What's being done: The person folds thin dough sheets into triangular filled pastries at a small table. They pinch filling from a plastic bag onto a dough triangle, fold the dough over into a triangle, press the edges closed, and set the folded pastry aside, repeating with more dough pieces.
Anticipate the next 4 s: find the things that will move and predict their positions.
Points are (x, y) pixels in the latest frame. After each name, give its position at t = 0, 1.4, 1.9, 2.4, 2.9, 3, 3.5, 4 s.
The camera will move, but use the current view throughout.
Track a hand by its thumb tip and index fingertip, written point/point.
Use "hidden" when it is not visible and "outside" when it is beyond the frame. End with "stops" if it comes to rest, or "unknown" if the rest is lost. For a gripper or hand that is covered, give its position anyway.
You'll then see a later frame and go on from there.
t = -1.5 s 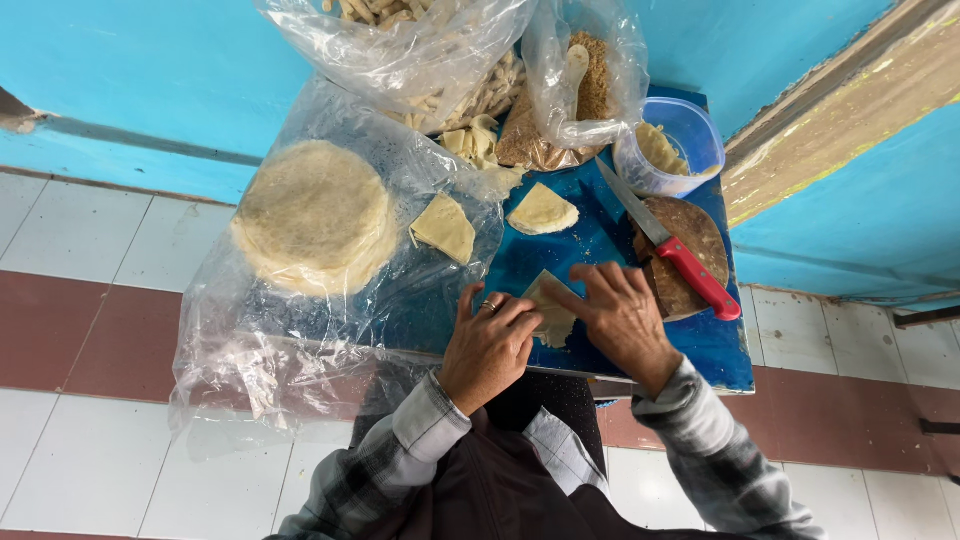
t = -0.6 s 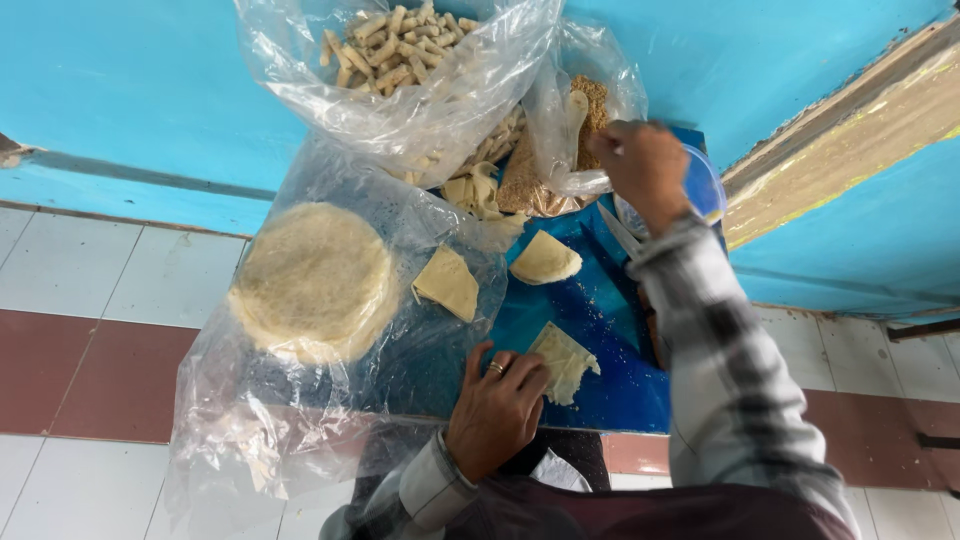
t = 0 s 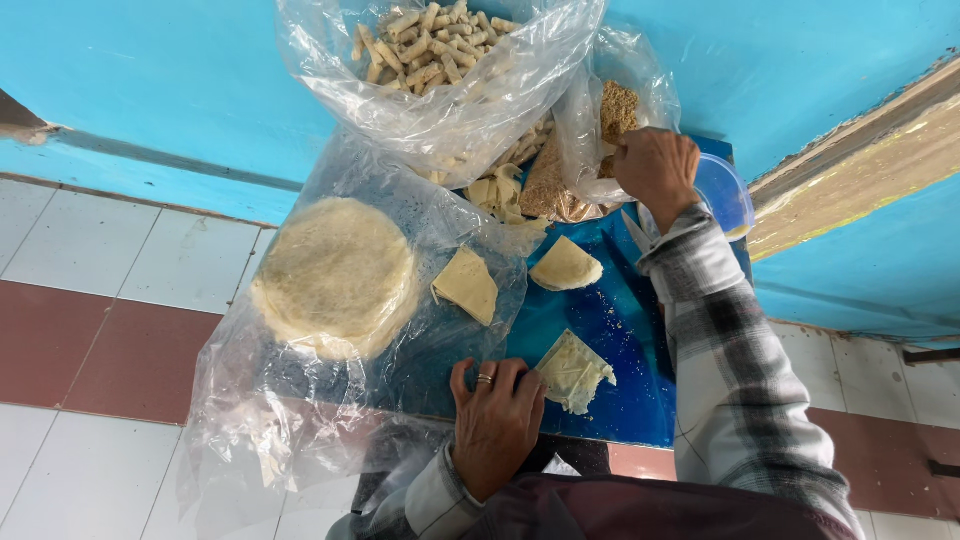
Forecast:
white plastic spoon: hidden (589, 372) (581, 376) (667, 192) (619, 156) stops
left hand: (542, 388)/(536, 378) (542, 372)/(536, 373) (542, 377)/(539, 368) (554, 386)/(552, 377) stops
right hand: (636, 138)/(634, 153) (626, 390)/(618, 373) (629, 398)/(620, 379) (694, 212)/(684, 198) (616, 354)/(618, 345) (606, 374)/(610, 363) (592, 363)/(600, 352) (585, 403)/(581, 373)

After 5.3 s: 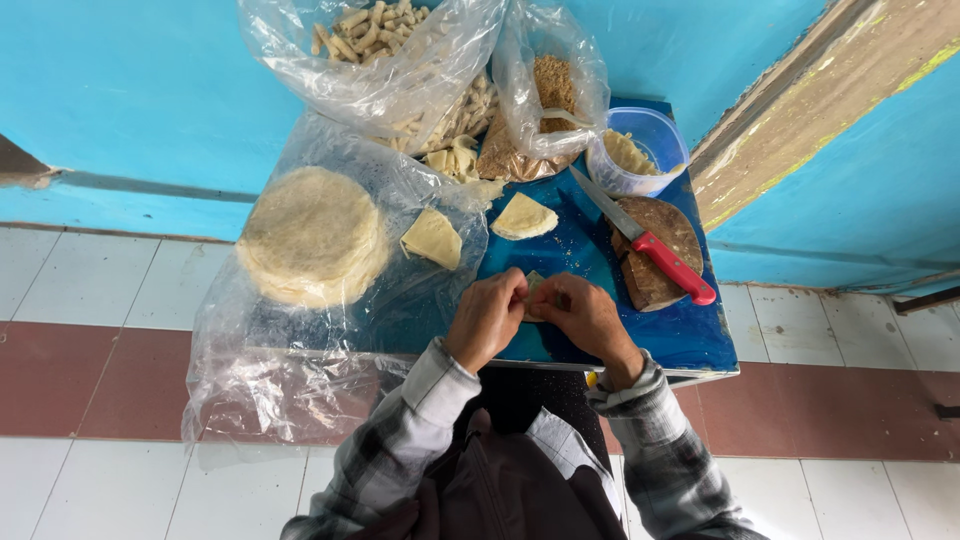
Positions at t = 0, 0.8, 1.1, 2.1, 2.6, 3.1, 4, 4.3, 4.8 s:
thin triangular dough wrapper: (534, 297) (534, 294) (538, 294) (535, 293) (537, 292) (537, 290) (534, 278) (527, 275) (522, 259)
left hand: (524, 302)/(519, 295) (527, 307)/(519, 306) (525, 296)/(522, 295) (525, 298)/(523, 292) (524, 290)/(524, 291) (520, 289)/(522, 290) (525, 273)/(522, 270) (531, 266)/(524, 271) (534, 266)/(530, 270)
right hand: (535, 310)/(541, 298) (531, 305)/(540, 298) (542, 306)/(544, 298) (538, 303)/(543, 296) (540, 301)/(543, 293) (539, 293)/(544, 286) (542, 288)/(540, 267) (537, 282)/(539, 267) (545, 268)/(540, 251)

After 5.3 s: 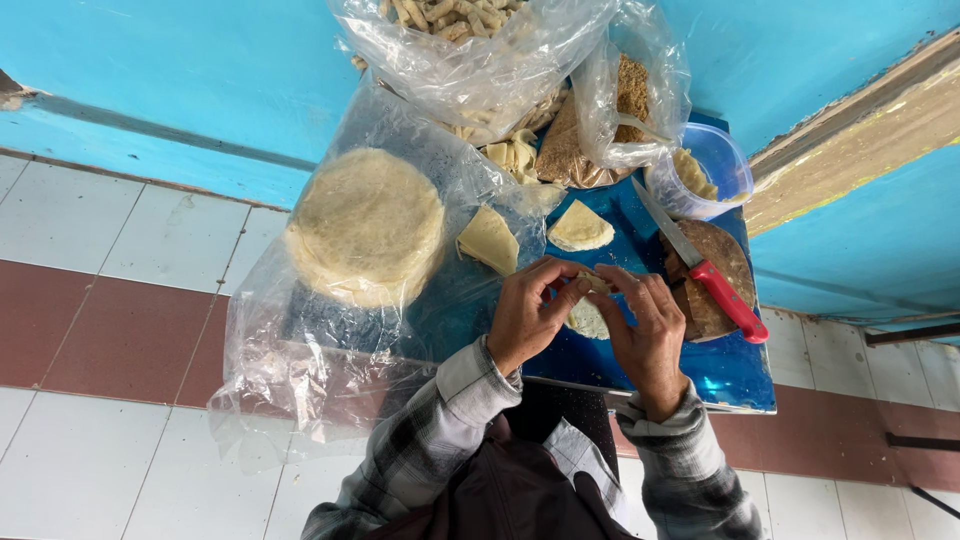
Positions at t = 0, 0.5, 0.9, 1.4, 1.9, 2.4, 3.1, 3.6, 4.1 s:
white plastic spoon: (631, 121) (630, 122) (628, 123) (641, 120) (653, 117) (654, 113) (658, 130) (602, 308) (590, 309)
thin triangular dough wrapper: (591, 282) outside hidden hidden hidden hidden hidden hidden hidden
left hand: (590, 283)/(587, 275) (570, 303)/(553, 294) (569, 315)/(555, 305) (569, 324)/(556, 307) (570, 326)/(562, 318) (567, 323)/(560, 316) (564, 323)/(559, 321) (566, 307)/(563, 302) (561, 313)/(560, 300)
right hand: (592, 291)/(601, 269) (609, 16)/outside (648, 129)/(652, 122) (631, 123)/(631, 126) (669, 118)/(671, 116) (667, 115)/(670, 116) (675, 129)/(673, 130) (623, 308)/(623, 298) (618, 322)/(615, 306)

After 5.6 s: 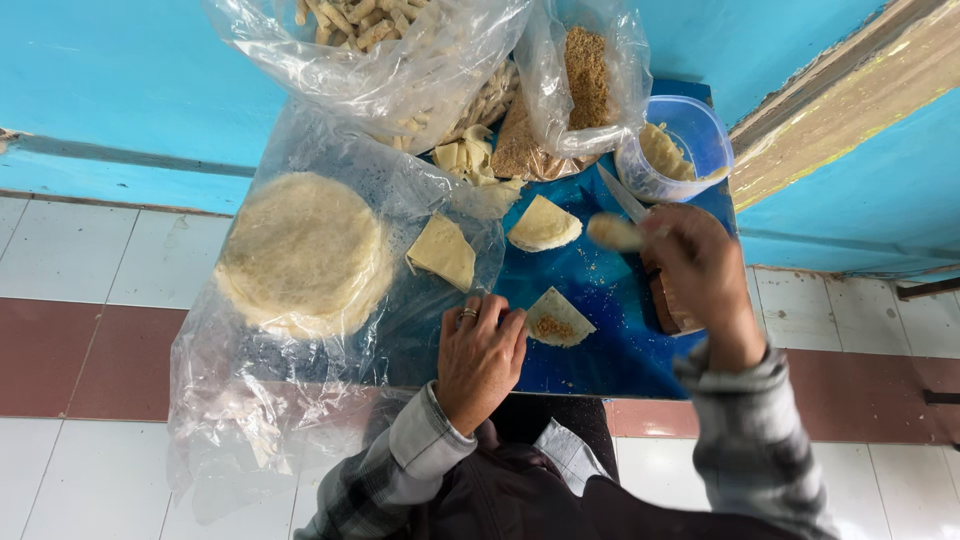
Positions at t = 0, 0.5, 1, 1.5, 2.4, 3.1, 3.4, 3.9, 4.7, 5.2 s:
white plastic spoon: (619, 234) (586, 63) stops
red-handled knife: (626, 198) (626, 198) (626, 198) (626, 198) (648, 321) (596, 391) (594, 389) (586, 386) stops
thin triangular dough wrapper: (557, 320) (557, 320) (555, 320) (553, 314) (543, 310) (548, 303) stops
left hand: (524, 332)/(518, 316) (528, 325)/(516, 328) (531, 329)/(526, 324) (536, 336)/(532, 314) (517, 313)/(505, 298) (517, 304)/(514, 301) (521, 306)/(516, 299) (520, 307)/(513, 295) stops
right hand: (655, 232)/(652, 222) (603, 150)/(616, 141) (569, 332)/(577, 319) (560, 337)/(558, 322) (660, 365)/(677, 338) (615, 436)/(636, 402) (612, 434)/(629, 399) (602, 432)/(616, 397) (601, 431)/(616, 397) (595, 426)/(611, 393)

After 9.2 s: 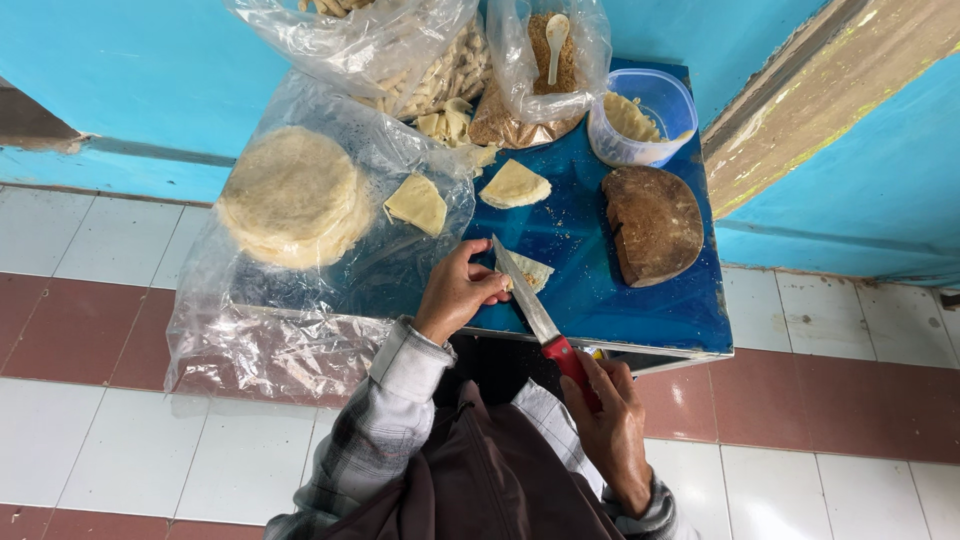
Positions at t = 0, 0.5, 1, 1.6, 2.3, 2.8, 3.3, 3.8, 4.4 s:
red-handled knife: (552, 339) (567, 363) (662, 269) (638, 198) stops
left hand: (503, 276)/(490, 244) (499, 271)/(486, 240) (498, 274)/(492, 245) (498, 271)/(495, 247) (495, 273)/(498, 248) (502, 275)/(499, 249) (510, 284)/(503, 247) (511, 286)/(506, 254) (499, 281)/(492, 260)
right hand: (565, 383)/(579, 351) (586, 410)/(597, 377) (677, 312)/(698, 279) (525, 285)/(523, 265) (514, 291)/(512, 274) (518, 287)/(517, 278) (524, 286)/(525, 281) (524, 299)/(525, 289) (622, 270)/(629, 263)

